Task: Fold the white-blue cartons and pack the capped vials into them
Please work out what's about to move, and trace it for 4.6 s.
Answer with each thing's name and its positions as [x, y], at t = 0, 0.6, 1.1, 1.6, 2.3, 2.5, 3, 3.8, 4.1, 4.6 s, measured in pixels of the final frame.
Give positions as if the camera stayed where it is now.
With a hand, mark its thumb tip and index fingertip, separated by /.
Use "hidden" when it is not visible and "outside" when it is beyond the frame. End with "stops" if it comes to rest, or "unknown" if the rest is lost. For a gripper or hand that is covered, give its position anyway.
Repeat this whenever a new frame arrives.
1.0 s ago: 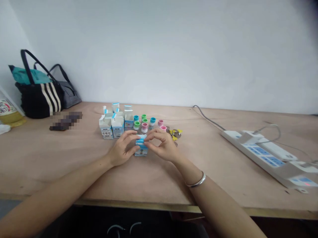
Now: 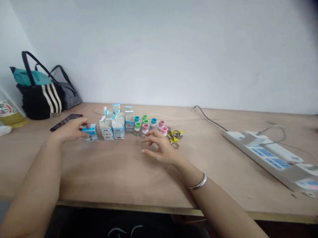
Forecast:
white-blue carton: [90, 134] [98, 131] stops
white-blue carton: [107, 130] [105, 131] [141, 149] stops
pink-capped vial: [145, 129] [145, 129] [145, 129] [145, 129] [152, 125] [146, 131] [142, 142] stops
metal hose clamp with yellow key: [174, 144] [174, 144] [174, 144] [174, 144] hidden hidden hidden [145, 131] [146, 136] [145, 138]
left hand: [90, 134]/[88, 128] [101, 122]/[98, 123] [137, 138]/[137, 136] [138, 150]/[140, 146] [137, 149]/[135, 138] [137, 149]/[135, 136] [137, 148]/[140, 141] [137, 148]/[140, 141] [138, 148]/[139, 142] [138, 148]/[139, 139]
right hand: [144, 151]/[142, 143] [144, 151]/[142, 145] [142, 149]/[142, 137] [151, 138]/[148, 133] [158, 125]/[159, 126] [151, 133]/[153, 133] [157, 129]/[158, 131] [147, 139]/[148, 139] [147, 142]/[148, 142] [147, 139]/[148, 138]

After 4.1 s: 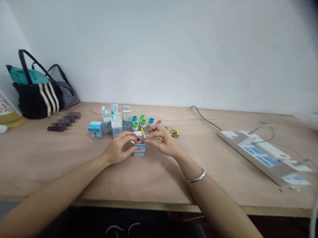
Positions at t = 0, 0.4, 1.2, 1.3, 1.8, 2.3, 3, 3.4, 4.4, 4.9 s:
metal hose clamp with yellow key: [144, 134] [143, 136] [145, 137] [144, 139] [144, 140] [144, 141] hidden hidden hidden hidden
right hand: [145, 140]/[146, 140] [145, 138]/[146, 137] [144, 139]/[143, 135] [142, 140]/[141, 136] [141, 138]/[142, 137] [145, 130]/[145, 133] [144, 138]/[143, 131] [143, 140]/[144, 141] [141, 148]/[140, 145] [141, 149]/[139, 147]

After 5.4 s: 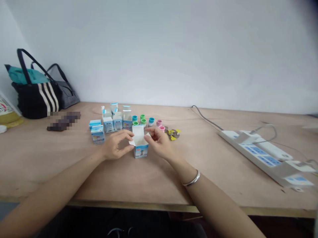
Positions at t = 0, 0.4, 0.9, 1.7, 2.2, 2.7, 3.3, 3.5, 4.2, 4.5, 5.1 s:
green-capped vial: [135, 124] [135, 124] [137, 125] [141, 137] [138, 142] [138, 142] [138, 142] [138, 142] [138, 138] hidden hidden
metal hose clamp with yellow key: hidden hidden hidden hidden [168, 134] [167, 119] [144, 136] [144, 143] hidden hidden hidden
left hand: [131, 145]/[132, 141] [135, 149]/[132, 139] [133, 150]/[131, 140] [135, 150]/[136, 134] [135, 149]/[139, 138] [135, 150]/[138, 137] [135, 150]/[139, 137] [135, 150]/[138, 136] [135, 150]/[137, 133] [135, 151]/[138, 134] [136, 152]/[136, 141]
right hand: [145, 135]/[145, 131] [150, 130]/[148, 128] [140, 127]/[138, 126] [142, 140]/[142, 139] [167, 135]/[169, 135] [164, 122]/[166, 123] [144, 140]/[146, 140] [145, 138]/[145, 137] [138, 139]/[140, 140] [138, 140]/[139, 144] [143, 138]/[142, 132]

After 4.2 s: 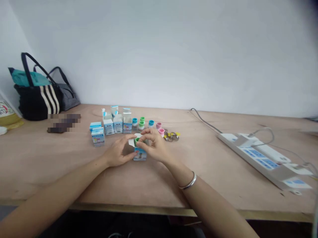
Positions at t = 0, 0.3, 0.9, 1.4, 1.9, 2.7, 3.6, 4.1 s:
white-blue carton: [140, 152] [140, 152] [141, 151] [140, 151] [139, 150] [113, 136] stops
white-blue carton: [127, 124] [127, 124] [127, 124] [127, 124] [127, 124] [127, 124] [133, 130] [143, 147]
pink-capped vial: [161, 132] [161, 132] [161, 132] [161, 132] [161, 132] [161, 132] [162, 133] [160, 125]
left hand: [135, 152]/[137, 136] [135, 154]/[137, 136] [136, 154]/[136, 144] [134, 152]/[133, 141] [135, 152]/[136, 141] [112, 136]/[114, 132] [129, 129]/[131, 130] [138, 146]/[140, 144]
right hand: [138, 141]/[140, 143] [138, 142]/[139, 146] [143, 141]/[142, 134] [142, 144]/[143, 141] [144, 148]/[143, 148] [142, 151]/[139, 146] [160, 135]/[164, 129] [156, 127]/[159, 124]

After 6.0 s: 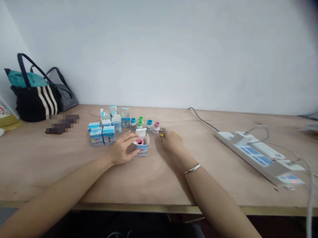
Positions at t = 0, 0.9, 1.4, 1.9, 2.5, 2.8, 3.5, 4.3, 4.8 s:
metal hose clamp with yellow key: [162, 135] [152, 147] [152, 147] [152, 147] [152, 147] [152, 147] [151, 147] [151, 146] [141, 134]
right hand: [163, 137]/[162, 136] [146, 133]/[147, 136] [140, 138]/[141, 141] [138, 140]/[138, 143] [148, 131]/[147, 133] [138, 144]/[143, 143] [140, 139]/[140, 141] [150, 148]/[156, 151] [143, 137]/[146, 139]

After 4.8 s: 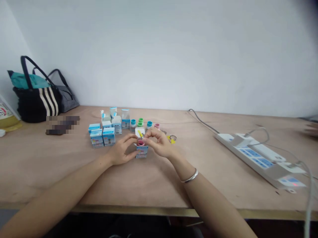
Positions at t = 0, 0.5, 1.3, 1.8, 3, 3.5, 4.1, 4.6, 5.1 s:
white-blue carton: [142, 151] [141, 150] [142, 150] [141, 149] [134, 147] [99, 144] stops
metal hose clamp with yellow key: [141, 136] [142, 139] [146, 144] hidden hidden hidden hidden hidden hidden
white-blue carton: [117, 125] [117, 125] [117, 125] [117, 125] [117, 125] [117, 125] [135, 141] [142, 146] [139, 149]
left hand: [136, 151]/[140, 143] [137, 150]/[141, 143] [138, 150]/[136, 141] [137, 149]/[137, 138] [133, 150]/[138, 138] [99, 145]/[104, 138] [138, 143]/[139, 133] [135, 151]/[139, 142] [136, 151]/[136, 140]
right hand: [143, 138]/[146, 141] [148, 136]/[148, 132] [146, 136]/[145, 133] [142, 142]/[143, 139] [141, 147]/[140, 134] [122, 129]/[119, 121] [135, 136]/[136, 136] [145, 138]/[144, 133] [145, 129]/[142, 124]

